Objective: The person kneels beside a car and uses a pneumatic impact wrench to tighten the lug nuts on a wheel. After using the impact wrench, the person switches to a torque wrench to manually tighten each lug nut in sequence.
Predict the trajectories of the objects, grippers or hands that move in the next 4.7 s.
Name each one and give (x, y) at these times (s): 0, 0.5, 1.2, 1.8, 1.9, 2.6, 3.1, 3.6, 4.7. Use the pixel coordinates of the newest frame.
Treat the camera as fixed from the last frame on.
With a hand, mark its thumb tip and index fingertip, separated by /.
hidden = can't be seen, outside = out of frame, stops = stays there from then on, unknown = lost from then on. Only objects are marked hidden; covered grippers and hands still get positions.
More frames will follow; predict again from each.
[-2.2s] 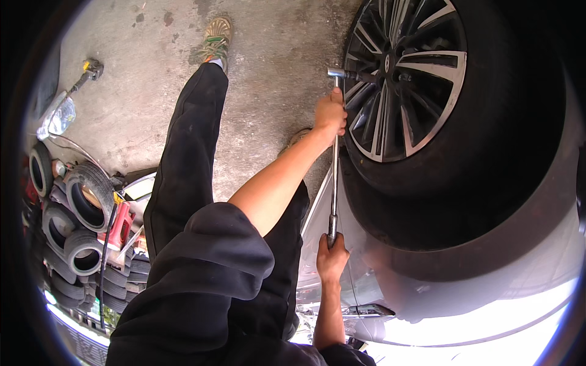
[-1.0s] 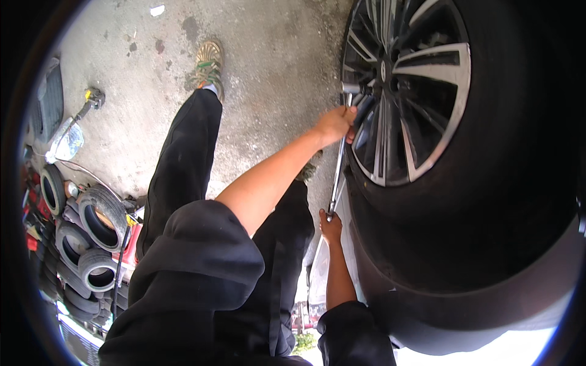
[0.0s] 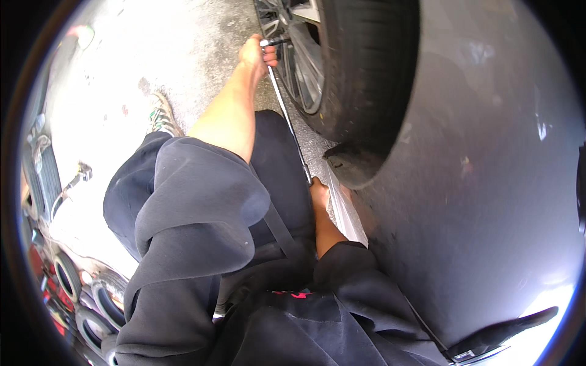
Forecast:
long chrome torque wrench with socket: (287, 117) (287, 116) (288, 116) (286, 119) (295, 123) (291, 127) (295, 119) (315, 93) (287, 99)
left hand: (260, 37)/(265, 43) (262, 36)/(267, 43) (257, 36)/(264, 43) (258, 35)/(264, 44) (268, 38)/(275, 48) (269, 44)/(275, 49) (274, 37)/(278, 44) (271, 38)/(280, 47) (256, 43)/(267, 54)
right hand: (307, 182)/(310, 183) (302, 182)/(310, 183) (312, 181)/(311, 180) (302, 179)/(308, 180) (304, 182)/(313, 184) (313, 201)/(320, 207) (325, 208)/(331, 208) (344, 155)/(356, 136) (311, 179)/(336, 146)

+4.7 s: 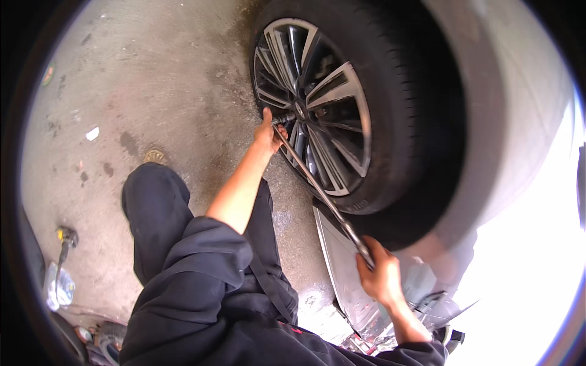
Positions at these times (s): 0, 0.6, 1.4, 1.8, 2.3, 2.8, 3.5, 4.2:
long chrome torque wrench with socket: (320, 192) (306, 187) (299, 189) (307, 190) (314, 185) (326, 191) (317, 183) (313, 181)
left hand: (265, 109)/(276, 122) (304, 197)/(306, 212) (311, 211)/(311, 219) (313, 205)/(316, 219) (317, 192)/(321, 202) (299, 145)/(308, 156) (295, 134)/(303, 149) (293, 133)/(300, 150)
right hand: (360, 257)/(366, 239) (332, 255)/(337, 250) (324, 263)/(328, 254) (327, 258)/(329, 248) (342, 251)/(345, 243) (366, 261)/(366, 258) (355, 257)/(356, 253) (348, 257)/(347, 255)

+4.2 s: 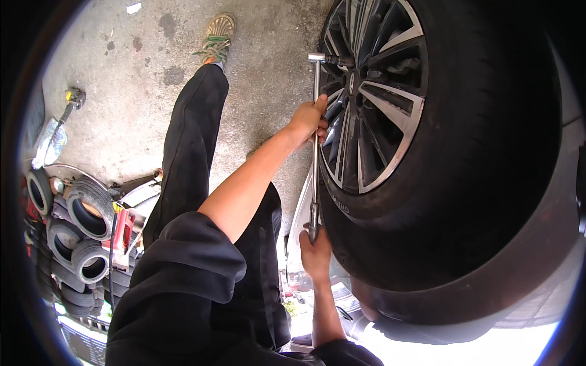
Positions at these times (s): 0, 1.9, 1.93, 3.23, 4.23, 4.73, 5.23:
long chrome torque wrench with socket: (316, 151) (308, 112) (309, 111) (311, 128) (332, 172) (315, 158) (321, 170)
left hand: (326, 94)/(323, 114) (335, 25)/(330, 35) (333, 25)/(329, 36) (331, 48)/(328, 55) (333, 52)/(336, 69) (338, 57)/(339, 71) (332, 57)/(337, 70)
right hand: (306, 233)/(307, 229) (296, 152)/(300, 153) (295, 153)/(300, 153) (299, 196)/(301, 194) (323, 288)/(327, 277) (301, 238)/(301, 238) (309, 273)/(312, 274)

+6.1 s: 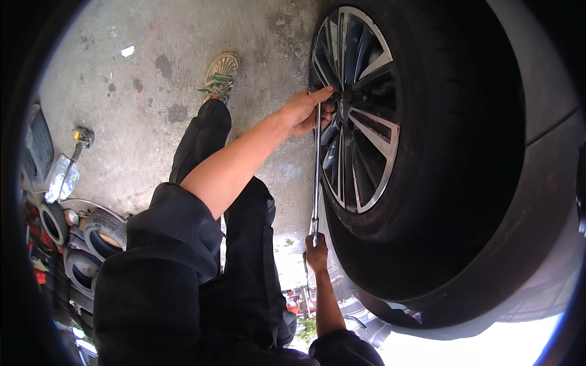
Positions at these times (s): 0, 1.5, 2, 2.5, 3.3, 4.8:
long chrome torque wrench with socket: (317, 174) (319, 148) (305, 168) (325, 197) (316, 187) (314, 183)
left hand: (333, 88)/(333, 98) (325, 71)/(324, 82) (312, 89)/(313, 95) (336, 117)/(332, 123) (324, 100)/(324, 107) (319, 202)/(315, 204)
right hand: (308, 235)/(313, 236) (307, 196)/(310, 199) (305, 221)/(307, 229) (322, 261)/(325, 269) (308, 239)/(311, 242) (304, 231)/(309, 227)

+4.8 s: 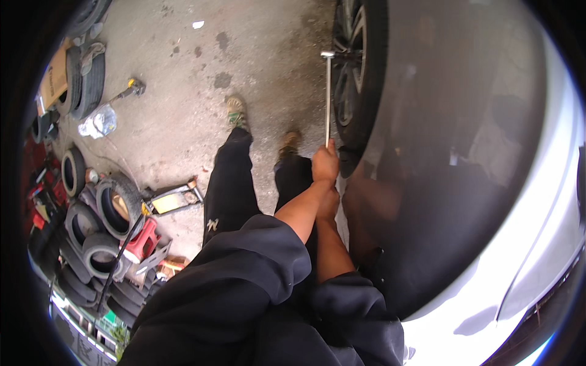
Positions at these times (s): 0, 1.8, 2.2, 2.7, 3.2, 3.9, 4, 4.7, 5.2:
long chrome torque wrench with socket: (328, 126) (332, 139) (334, 133) (333, 129) (332, 138) (324, 124) (318, 125) (321, 126) (321, 130)
left hand: (331, 139)/(328, 151) (335, 102)/(338, 117) (338, 92)/(342, 108) (341, 89)/(341, 104) (339, 101)/(341, 119) (325, 137)/(318, 157) (322, 136)/(314, 154) (324, 143)/(319, 162) (325, 141)/(321, 161)
right hand: (314, 185)/(321, 185) (327, 204)/(330, 203) (323, 193)/(334, 194) (324, 197)/(334, 197) (323, 198)/(327, 216) (309, 191)/(309, 197) (308, 187)/(308, 193) (309, 194)/(309, 198) (312, 190)/(312, 199)

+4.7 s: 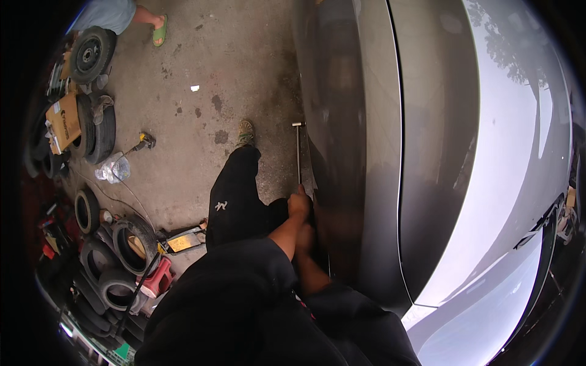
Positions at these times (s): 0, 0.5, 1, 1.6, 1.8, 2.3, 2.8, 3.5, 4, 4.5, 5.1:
left hand: (301, 183)/(301, 197) (300, 182)/(301, 197) (299, 183)/(300, 197) (302, 165)/(307, 181) (306, 142)/(309, 153) (291, 131)/(294, 140) (300, 129)/(306, 142) (303, 129)/(305, 143) (308, 128)/(309, 140) (305, 173)/(310, 190) (289, 172)/(296, 181)
right hand: (296, 223)/(298, 227) (296, 220)/(298, 227) (295, 221)/(297, 227) (296, 216)/(301, 221) (299, 221)/(305, 226) (293, 204)/(302, 208) (297, 211)/(304, 214) (294, 212)/(299, 218) (299, 208)/(305, 216) (296, 207)/(305, 207) (292, 196)/(294, 197)

